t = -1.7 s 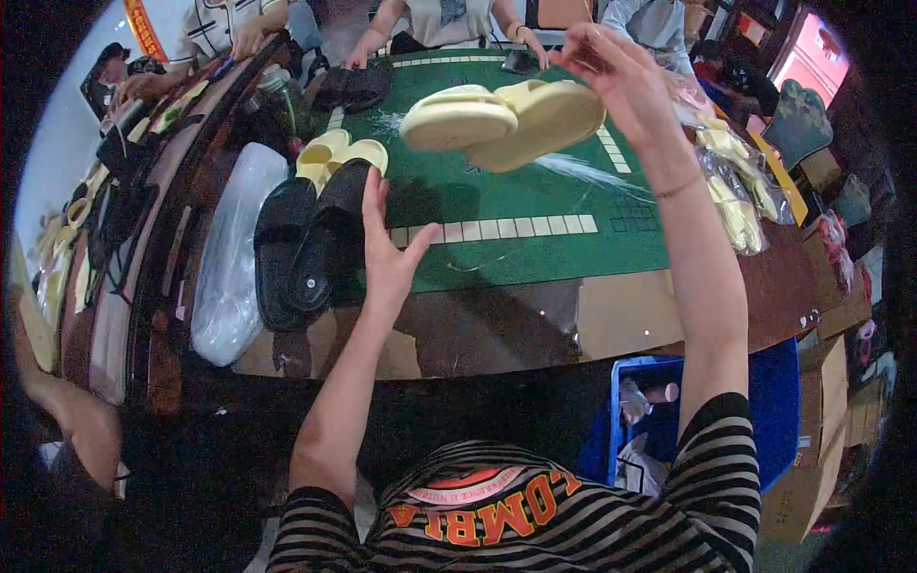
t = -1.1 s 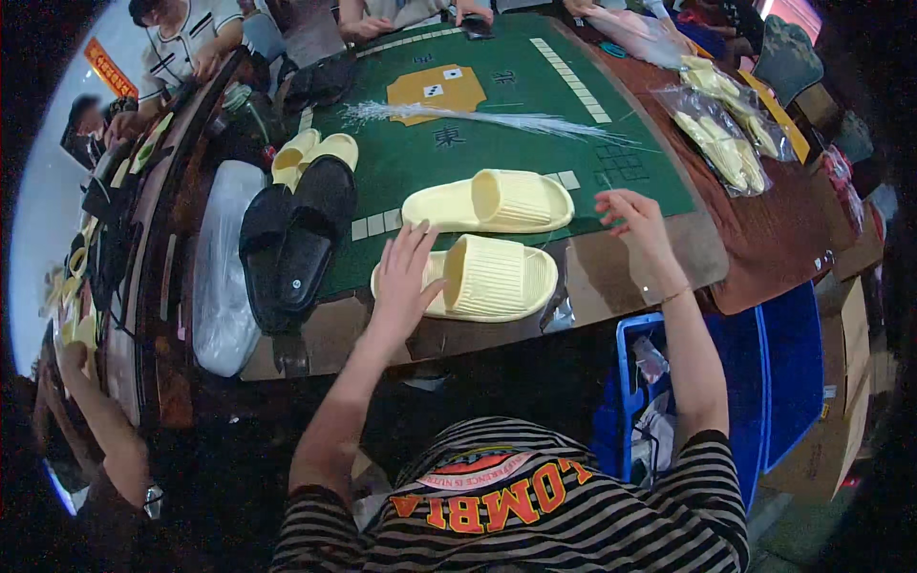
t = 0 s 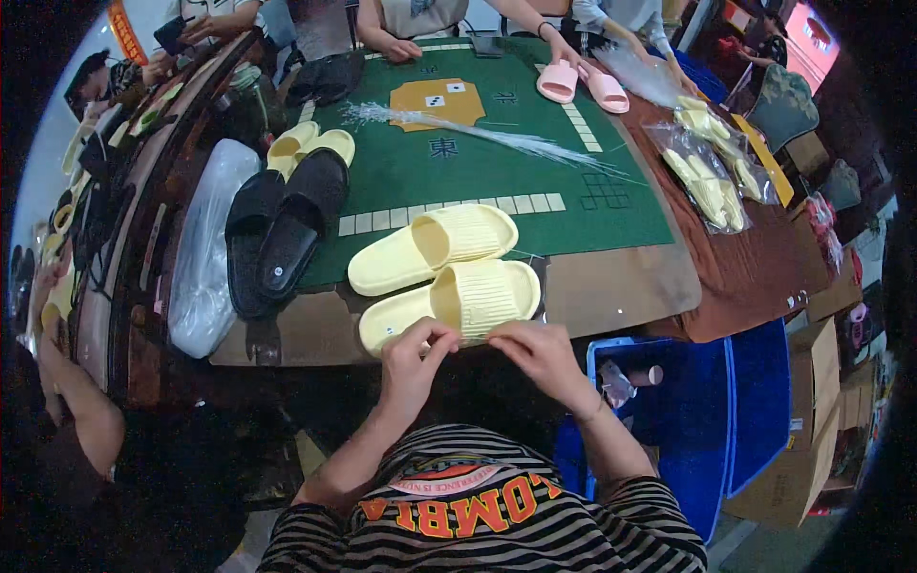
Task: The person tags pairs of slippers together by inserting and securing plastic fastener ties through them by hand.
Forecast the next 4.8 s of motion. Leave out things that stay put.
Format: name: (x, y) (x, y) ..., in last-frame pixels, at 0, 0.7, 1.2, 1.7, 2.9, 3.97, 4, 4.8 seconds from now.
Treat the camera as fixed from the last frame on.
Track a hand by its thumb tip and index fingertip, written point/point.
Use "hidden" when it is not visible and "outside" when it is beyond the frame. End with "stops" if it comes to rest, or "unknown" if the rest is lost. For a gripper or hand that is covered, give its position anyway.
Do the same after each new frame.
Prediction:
thin clear plastic fastener tie: (474, 341) (515, 290) (553, 290) (553, 285) (488, 223) (525, 229) (525, 229) (529, 217)
left hand: (454, 337)/(452, 334) (460, 313)/(465, 310) (389, 296)/(390, 274) (346, 258)/(348, 247) (427, 227)/(428, 218) (431, 257)/(435, 246) (433, 262)/(435, 249) (442, 269)/(436, 245)
right hand: (493, 343)/(495, 334) (536, 288)/(532, 283) (587, 285)/(587, 280) (599, 273)/(595, 275) (497, 229)/(491, 225) (541, 204)/(535, 209) (542, 203)/(536, 208) (553, 200)/(552, 206)

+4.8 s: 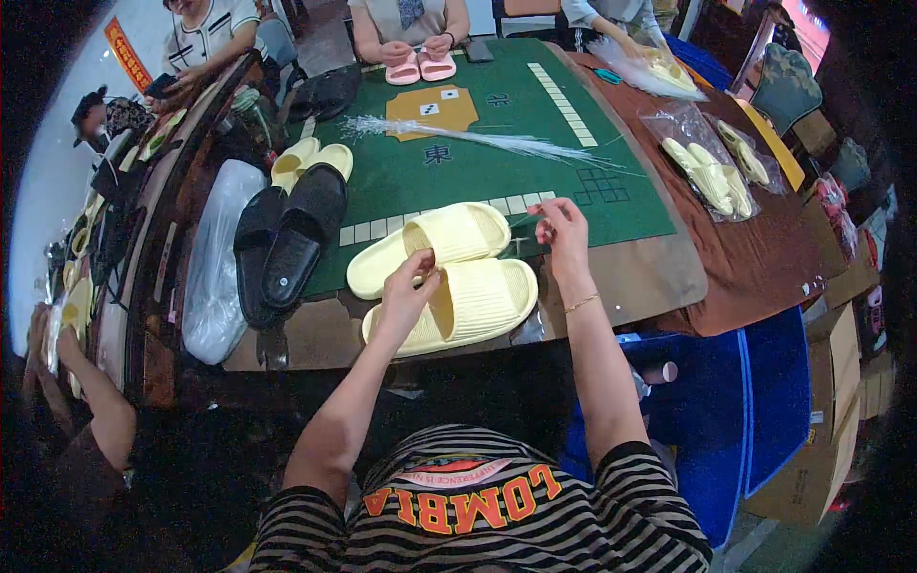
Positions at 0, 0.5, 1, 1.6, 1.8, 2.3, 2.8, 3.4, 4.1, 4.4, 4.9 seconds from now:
pale yellow slipper: (453, 307) (453, 307) (453, 307) (453, 307) (453, 307) (453, 307) (453, 307) (453, 307) (453, 307) (475, 309) (321, 210)
pale yellow slipper: (430, 248) (430, 248) (430, 248) (430, 248) (430, 248) (430, 248) (430, 248) (430, 248) (430, 248) (446, 247) (269, 214)
thin clear plastic fastener tie: (521, 219) (529, 261) (535, 263) (535, 258) (535, 259) (545, 262) (563, 268) (544, 274) hidden hidden hidden
left hand: (439, 275)/(432, 251) (445, 276)/(437, 255) (447, 273)/(440, 257) (440, 273)/(435, 257) (440, 271)/(435, 257) (430, 269)/(420, 242) (525, 276)/(527, 263) (531, 273)/(530, 262) (459, 241)/(468, 225) (468, 288)/(461, 236) (284, 212)/(268, 183)
right hand: (546, 201)/(546, 207) (720, 217)/(713, 221) (528, 240)/(530, 234) (551, 262)/(551, 265) (550, 259)/(551, 266) (564, 265)/(563, 270) (597, 258)/(594, 253) (549, 283)/(551, 271) (611, 254)/(597, 256) (610, 254)/(595, 256) (601, 250)/(587, 256)

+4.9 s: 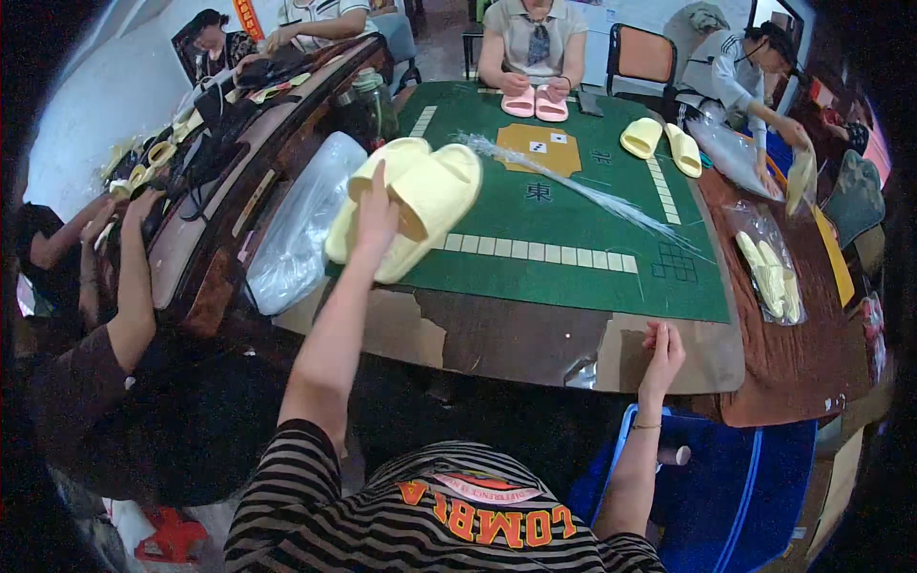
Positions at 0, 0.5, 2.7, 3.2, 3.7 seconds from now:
left hand: (394, 199)/(387, 167) (394, 466)/(473, 429) (593, 528)/outside (652, 438)/(678, 404) (520, 272)/(517, 247)
right hand: (664, 323)/(650, 325) (664, 325)/(652, 327) (669, 324)/(657, 327) (668, 332)/(658, 329) (657, 320)/(679, 294)

